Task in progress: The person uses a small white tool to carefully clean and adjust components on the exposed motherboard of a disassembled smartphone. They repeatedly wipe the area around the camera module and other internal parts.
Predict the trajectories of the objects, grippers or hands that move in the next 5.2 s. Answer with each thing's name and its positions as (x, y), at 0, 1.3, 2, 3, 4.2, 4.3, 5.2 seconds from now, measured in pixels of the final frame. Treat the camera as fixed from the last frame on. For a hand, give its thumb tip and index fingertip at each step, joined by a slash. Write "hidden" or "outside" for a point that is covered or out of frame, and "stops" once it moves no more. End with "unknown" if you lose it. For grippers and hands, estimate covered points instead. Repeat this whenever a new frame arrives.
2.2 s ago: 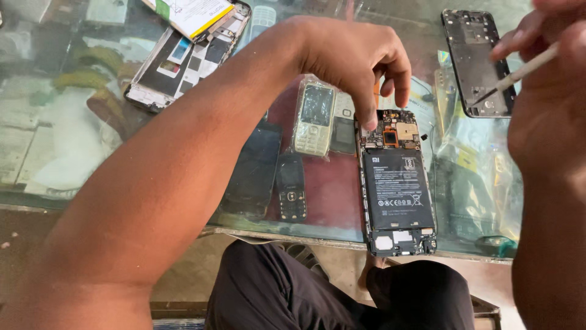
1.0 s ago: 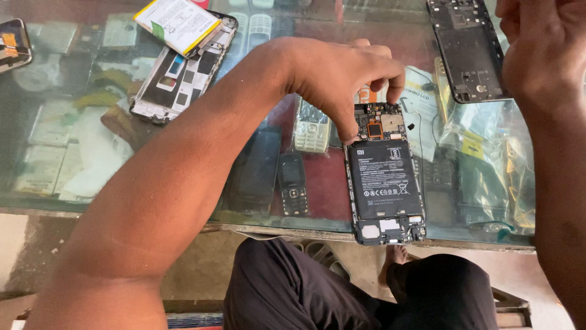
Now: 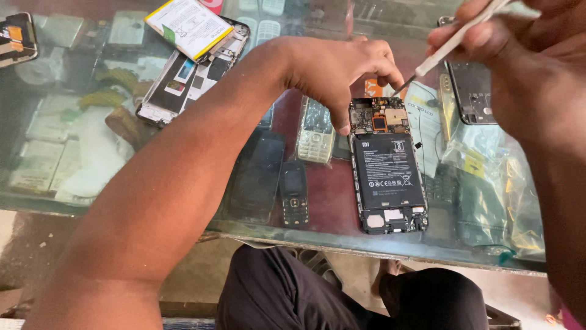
white precision screwdriver with black cap: (449, 46) (401, 66) (390, 79) (393, 79) (395, 75) (394, 75) (395, 82)
left hand: (336, 133)/(403, 93) (339, 130)/(379, 70) (338, 128)/(379, 74) (338, 130)/(377, 79) (340, 129)/(393, 65) (338, 127)/(388, 64) (337, 139)/(379, 87)
right hand: (470, 27)/(466, 25) (394, 80)/(434, 26) (385, 96)/(431, 36) (390, 94)/(442, 42) (387, 86)/(434, 37) (388, 85)/(432, 37) (387, 97)/(400, 49)

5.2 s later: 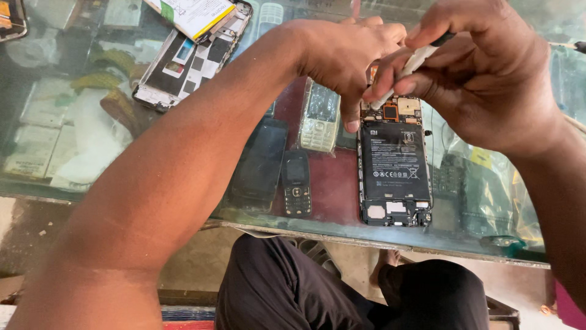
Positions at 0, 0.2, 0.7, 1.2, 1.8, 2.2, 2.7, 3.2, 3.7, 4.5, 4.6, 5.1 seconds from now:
white precision screwdriver with black cap: (409, 68) (402, 73) (411, 66) (409, 67) (407, 69) (403, 75) (413, 63) (408, 71) (410, 74) (408, 70) (415, 60) (420, 63)
left hand: (343, 130)/(388, 76) (343, 130)/(389, 78) (344, 131)/(416, 74) (349, 132)/(406, 60) (344, 129)/(389, 46) (343, 127)/(393, 58) (344, 126)/(398, 43) (344, 127)/(397, 53) (346, 129)/(399, 62) (345, 127)/(403, 49) (345, 126)/(401, 50) (345, 127)/(399, 60)
right hand: (399, 85)/(418, 31) (386, 91)/(393, 56) (417, 68)/(413, 18) (418, 54)/(415, 23) (412, 63)/(413, 35) (409, 72)/(416, 41) (405, 75)/(419, 32) (405, 75)/(418, 39) (412, 83)/(425, 39) (405, 83)/(418, 26) (402, 74)/(429, 6) (404, 80)/(431, 8)

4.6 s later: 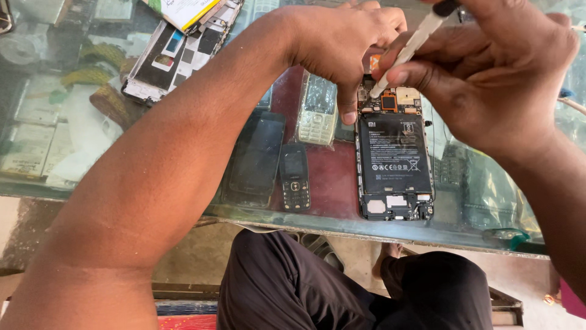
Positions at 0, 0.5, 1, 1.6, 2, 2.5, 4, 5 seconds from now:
white precision screwdriver with black cap: (410, 50) (416, 52) (405, 56) (405, 56) (410, 57) (407, 58) (454, 29) hidden
opened Mi smartphone with exposed battery and motherboard: (394, 148) (394, 148) (393, 149) (392, 150) (392, 149) (392, 151) (391, 149) (378, 153)
left hand: (341, 121)/(398, 41) (342, 121)/(396, 51) (340, 126)/(392, 71) (340, 125)/(399, 45) (341, 124)/(397, 52) (342, 126)/(395, 52) (337, 123)/(412, 76) (376, 103)/(392, 82)
right hand: (397, 65)/outside (399, 71)/outside (393, 80)/outside (388, 76)/(412, 11) (395, 76)/(419, 16) (389, 78)/(419, 3) (441, 46)/(472, 7) (544, 1)/(550, 8)

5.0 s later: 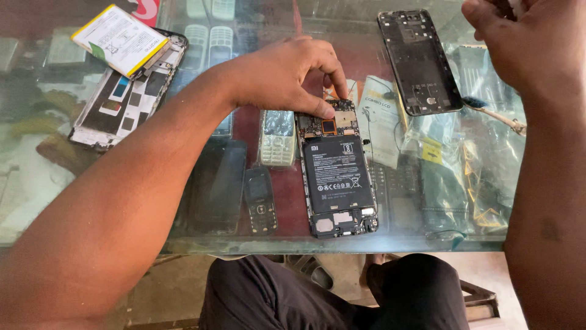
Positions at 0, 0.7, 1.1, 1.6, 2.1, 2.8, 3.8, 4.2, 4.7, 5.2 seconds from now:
white precision screwdriver with black cap: hidden (456, 56) (450, 57) (443, 49) (380, 104) (374, 114) (376, 115) (377, 116) (379, 117) (383, 119)
left hand: (327, 119)/(340, 96) (334, 95)/(341, 96) (336, 87)/(342, 94) (333, 92)/(346, 94) (333, 92)/(346, 93) (331, 96)/(347, 97) stops
right hand: (474, 8)/(481, 15) (433, 91)/(443, 76) (432, 89)/(436, 77) (422, 69)/(440, 68) (369, 128)/(368, 110) (361, 136)/(365, 119) (365, 137)/(365, 120) (372, 137)/(360, 120) (371, 138)/(362, 121) (376, 137)/(366, 122)

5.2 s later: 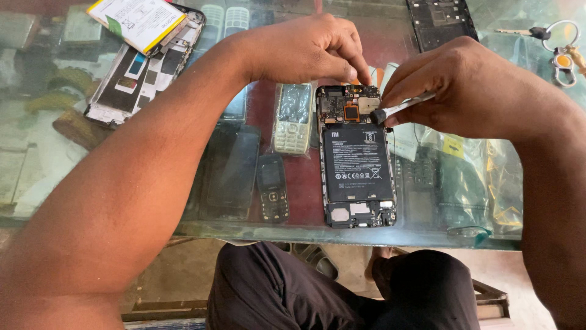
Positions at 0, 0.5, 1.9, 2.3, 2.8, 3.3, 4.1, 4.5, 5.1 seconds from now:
white precision screwdriver with black cap: (405, 105) (410, 111) (401, 105) (399, 104) (401, 101) (401, 101) (398, 101) (397, 87) (400, 80)
right hand: (396, 124)/(386, 108) (402, 126)/(389, 113) (390, 123)/(386, 105) (389, 124)/(383, 105) (398, 118)/(385, 102) (392, 122)/(387, 103) (384, 126)/(382, 105) (380, 118)/(387, 106) (380, 119)/(387, 110)

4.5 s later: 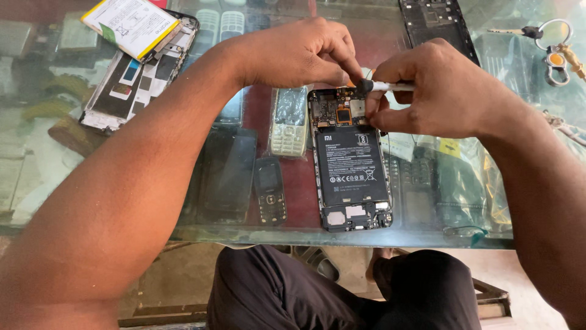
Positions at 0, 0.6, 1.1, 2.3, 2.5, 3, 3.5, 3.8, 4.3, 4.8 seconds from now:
white precision screwdriver with black cap: (390, 87) (393, 80) (394, 82) (400, 83) (399, 89) (405, 74) (432, 55) (427, 59) (414, 79) (411, 85)
left hand: (346, 84)/(361, 82) (347, 86)/(360, 82) (346, 87)/(360, 83) (348, 88)/(362, 85) (348, 87)/(361, 85) (348, 88)/(361, 86) (347, 87)/(360, 86) (345, 88)/(361, 84) (345, 87)/(360, 85) (341, 102)/(358, 86)
right hand: (374, 118)/(381, 106) (374, 119)/(380, 110) (369, 122)/(378, 113) (376, 121)/(398, 110) (372, 123)/(398, 112) (386, 101)/(398, 102) (401, 100)/(405, 90) (396, 93)/(398, 88) (388, 115)/(388, 101) (383, 117)/(394, 105)

